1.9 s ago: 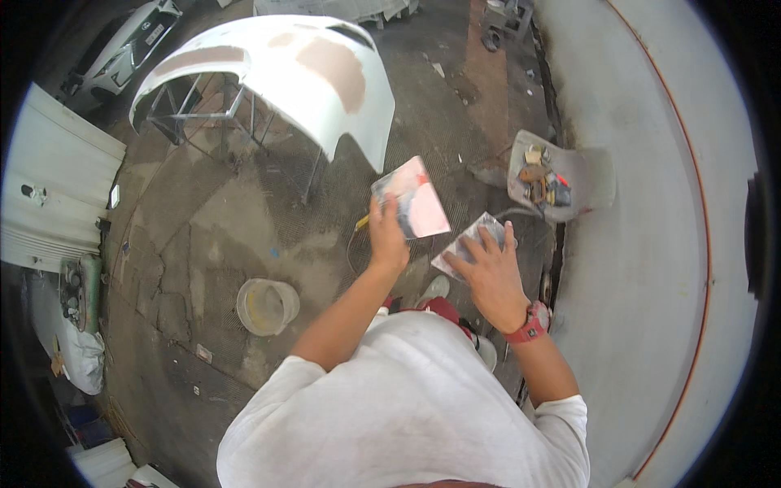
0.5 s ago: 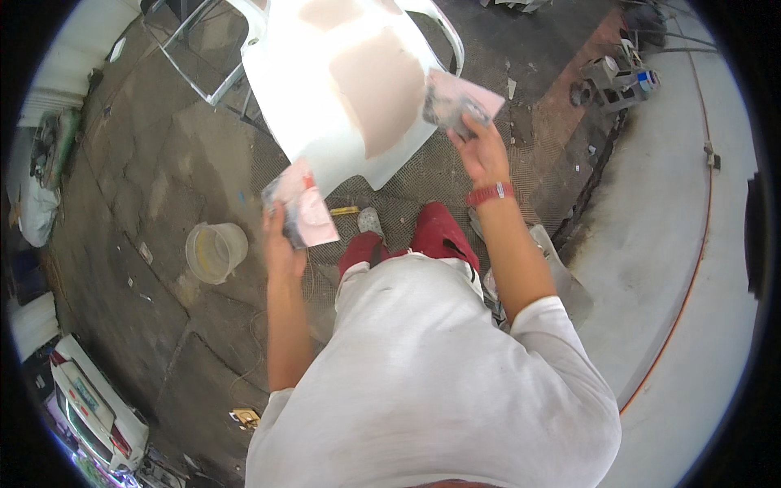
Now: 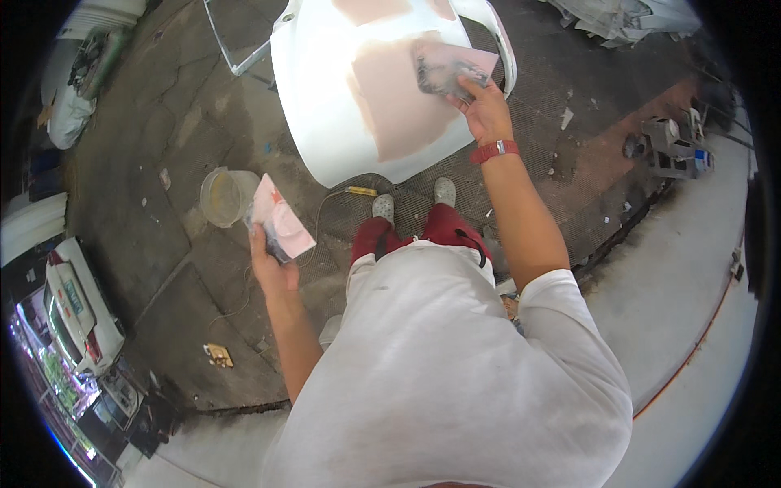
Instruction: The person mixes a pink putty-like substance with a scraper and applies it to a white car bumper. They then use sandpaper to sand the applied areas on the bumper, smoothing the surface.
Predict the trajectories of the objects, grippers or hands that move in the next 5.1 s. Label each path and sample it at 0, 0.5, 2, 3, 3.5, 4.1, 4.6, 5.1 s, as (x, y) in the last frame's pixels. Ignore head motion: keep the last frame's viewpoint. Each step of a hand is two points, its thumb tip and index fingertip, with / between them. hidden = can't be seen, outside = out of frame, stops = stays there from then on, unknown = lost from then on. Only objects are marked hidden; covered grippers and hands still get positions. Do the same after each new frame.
metal putty scraper with pink filler: (278, 220) (320, 220) (326, 228) (393, 229) (340, 315) (319, 348) (313, 360) (325, 368)
metal putty scraper with pink filler: (454, 70) (410, 83) (435, 78) (445, 157) (308, 275) (352, 371) (341, 339) (367, 316)
left hand: (254, 224)/(259, 210) (294, 227)/(295, 211) (301, 237)/(298, 221) (363, 233)/(365, 206) (318, 338)/(306, 310) (313, 370)/(301, 351) (310, 381)/(298, 366) (318, 384)/(305, 362)
right hand: (460, 77)/(464, 67) (429, 80)/(428, 67) (453, 75)/(450, 62) (440, 147)/(407, 121) (360, 261)/(303, 292) (376, 354)/(346, 386) (359, 347)/(328, 329) (354, 318)/(323, 297)

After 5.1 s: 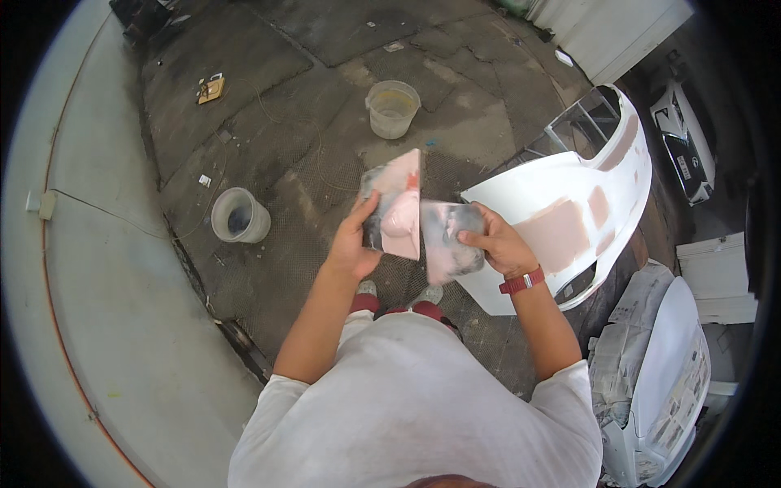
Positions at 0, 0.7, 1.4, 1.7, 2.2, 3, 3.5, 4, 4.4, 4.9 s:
metal putty scraper with pink filler: (393, 204) (362, 184) (367, 184) (400, 233) (367, 169) (390, 184) (408, 219) (398, 193) (357, 186) (374, 198)
metal putty scraper with pink filler: (453, 240) (416, 230) (410, 247) (460, 217) (407, 186) (434, 200) (492, 194) (436, 183) (390, 227) (428, 193)
left hand: (374, 195)/(392, 184) (341, 181)/(348, 169) (345, 181)/(347, 168) (378, 208)/(396, 198) (349, 176)/(344, 165) (369, 177)/(375, 166) (379, 192)/(393, 181) (377, 185)/(370, 168) (336, 185)/(339, 172) (359, 196)/(351, 180)
right hand: (464, 229)/(461, 203) (436, 260)/(398, 246) (422, 244)/(412, 218) (467, 214)/(461, 186) (425, 225)/(390, 199) (440, 217)/(435, 173) (489, 194)/(482, 169) (444, 217)/(408, 184) (420, 250)/(376, 232) (437, 220)/(404, 198)

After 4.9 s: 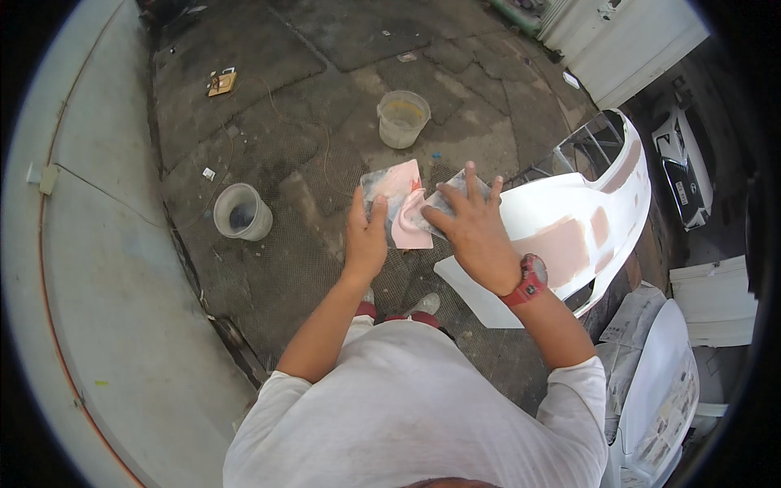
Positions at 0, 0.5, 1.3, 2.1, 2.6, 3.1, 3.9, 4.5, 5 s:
metal putty scraper with pink filler: (398, 204) (418, 218) (419, 215) (415, 203) (396, 196) (413, 217) (423, 224) (418, 234) (529, 317)
metal putty scraper with pink filler: (454, 203) (468, 183) (459, 198) (474, 239) (451, 233) (461, 206) (472, 264) (499, 281) (567, 311)
left hand: (384, 200)/(375, 184) (396, 198)/(399, 184) (395, 193)/(400, 180) (403, 191)/(410, 178) (377, 190)/(370, 177) (398, 200)/(403, 185) (409, 213)/(421, 194) (405, 237)/(398, 220) (528, 311)/(526, 289)
right hand: (460, 229)/(431, 206) (477, 214)/(450, 179) (466, 223)/(456, 185) (486, 236)/(487, 205) (455, 263)/(427, 243) (472, 237)/(462, 195) (484, 254)/(486, 228) (501, 305)/(475, 292) (558, 330)/(568, 306)

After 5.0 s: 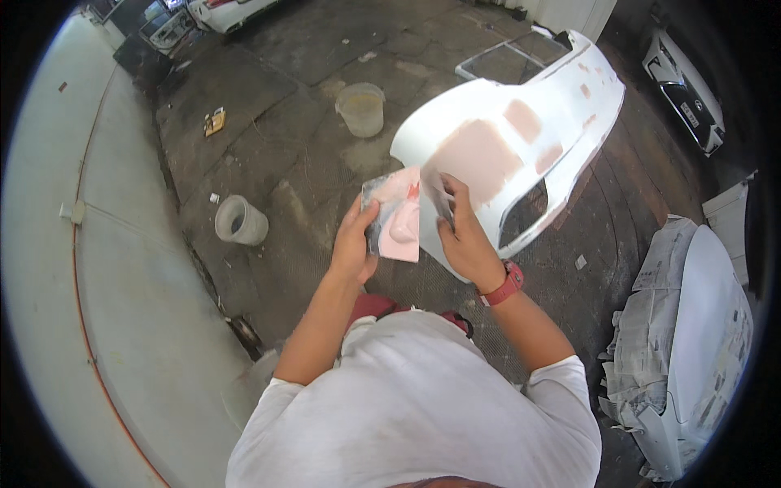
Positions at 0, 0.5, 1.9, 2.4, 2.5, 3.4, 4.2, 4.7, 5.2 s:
metal putty scraper with pink filler: (393, 213) (403, 222) (423, 231) (432, 230) (450, 243) (434, 224) (436, 243) (391, 228) (422, 236)
metal putty scraper with pink filler: (438, 195) (482, 247) (476, 205) (493, 222) (499, 199) (474, 238) (506, 238) (457, 268) (481, 218)
left hand: (373, 200)/(381, 184) (386, 219)/(391, 201) (409, 228)/(405, 211) (414, 219)/(416, 203) (423, 225)/(424, 209) (415, 219)/(417, 203) (421, 233)/(430, 218) (374, 225)/(375, 213) (409, 231)/(409, 215)
right hand: (442, 225)/(431, 186) (488, 246)/(480, 221) (497, 235)/(468, 210) (506, 242)/(482, 216) (508, 232)/(480, 205) (482, 255)/(471, 214) (509, 258)/(507, 222) (464, 298)/(437, 281) (485, 246)/(467, 219)

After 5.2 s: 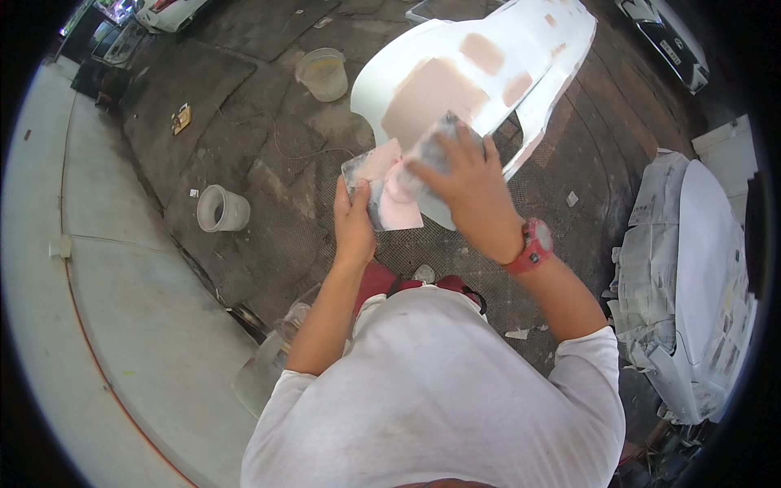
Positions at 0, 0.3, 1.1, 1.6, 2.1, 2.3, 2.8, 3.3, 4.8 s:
metal putty scraper with pink filler: (382, 185) (364, 173) (278, 123) (269, 112) (296, 77) (300, 71) (382, 56) (364, 64) (362, 35)
metal putty scraper with pink filler: (437, 154) (404, 201) (258, 153) (286, 120) (312, 90) (340, 83) (418, 61) (385, 56) (325, 36)
left hand: (365, 182)/(365, 166) (344, 172)/(346, 157) (259, 129)/(272, 122) (249, 108)/(260, 103) (279, 79)/(286, 75) (287, 65)/(294, 62) (369, 44)/(380, 43) (355, 44)/(368, 46) (352, 26)/(369, 29)
right hand: (448, 184)/(420, 157) (425, 222)/(399, 187) (282, 170)/(250, 151) (275, 137)/(293, 109) (305, 116)/(289, 96) (322, 111)/(307, 92) (409, 86)/(414, 52) (365, 74)/(364, 49) (318, 55)/(314, 33)

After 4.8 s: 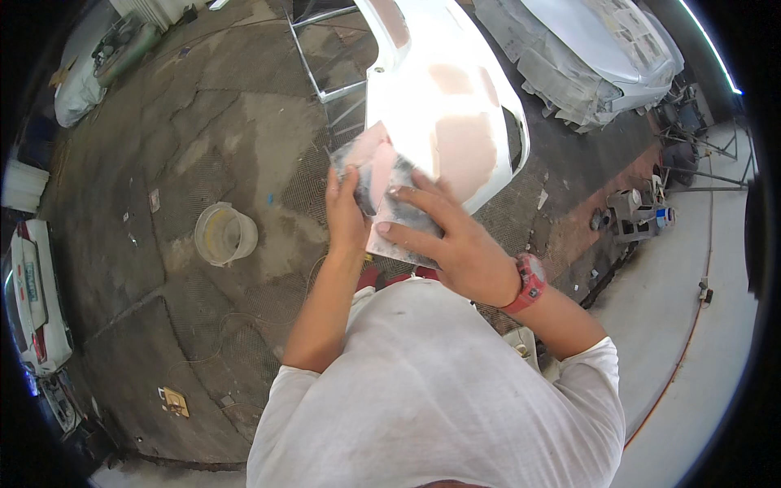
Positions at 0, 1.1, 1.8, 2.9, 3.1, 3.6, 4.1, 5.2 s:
metal putty scraper with pink filler: (365, 167) (404, 203) (400, 198) (362, 216) (361, 214) (362, 210) (361, 210) (356, 214)
metal putty scraper with pink filler: (406, 212) (471, 196) (462, 200) (461, 149) (458, 145) (460, 145) (452, 121) (451, 188)
left hand: (349, 168)/(351, 153) (384, 193)/(384, 179) (377, 190)/(381, 175) (349, 204)/(358, 201) (350, 203)/(358, 199) (351, 199)/(361, 197) (349, 199)/(359, 197) (343, 203)/(352, 199)
right hand: (431, 237)/(393, 223) (479, 223)/(464, 190) (471, 228)/(446, 204) (474, 163)/(449, 137) (464, 158)/(441, 137) (473, 154)/(447, 136) (458, 131)/(435, 119) (451, 202)/(432, 187)

